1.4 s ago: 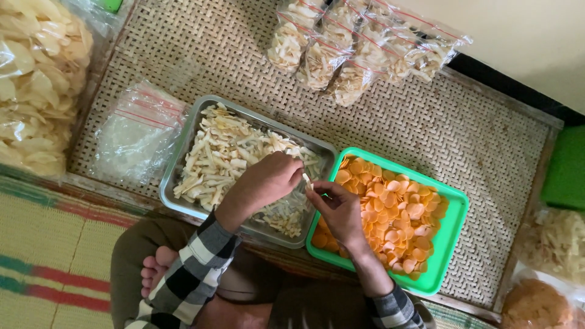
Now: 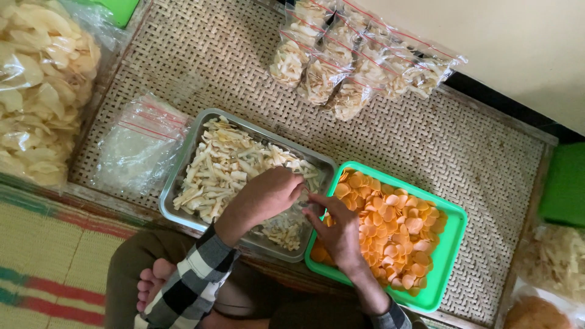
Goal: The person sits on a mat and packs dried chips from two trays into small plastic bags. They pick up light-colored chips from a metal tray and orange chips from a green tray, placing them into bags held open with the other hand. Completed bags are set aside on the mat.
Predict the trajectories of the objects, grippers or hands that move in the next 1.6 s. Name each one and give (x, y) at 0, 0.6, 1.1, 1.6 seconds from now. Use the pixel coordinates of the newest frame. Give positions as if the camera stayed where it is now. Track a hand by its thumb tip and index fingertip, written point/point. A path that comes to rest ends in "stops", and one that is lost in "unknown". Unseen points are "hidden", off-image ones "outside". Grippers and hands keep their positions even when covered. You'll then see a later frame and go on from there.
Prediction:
small clear zip bag: (303, 197) (283, 186) stops
left hand: (298, 186)/(294, 194) (272, 170)/(272, 171) (271, 165)/(276, 164) (277, 166)/(283, 165)
right hand: (302, 209)/(309, 192) (300, 212)/(296, 204) (299, 206)/(297, 196) (280, 221)/(292, 210)

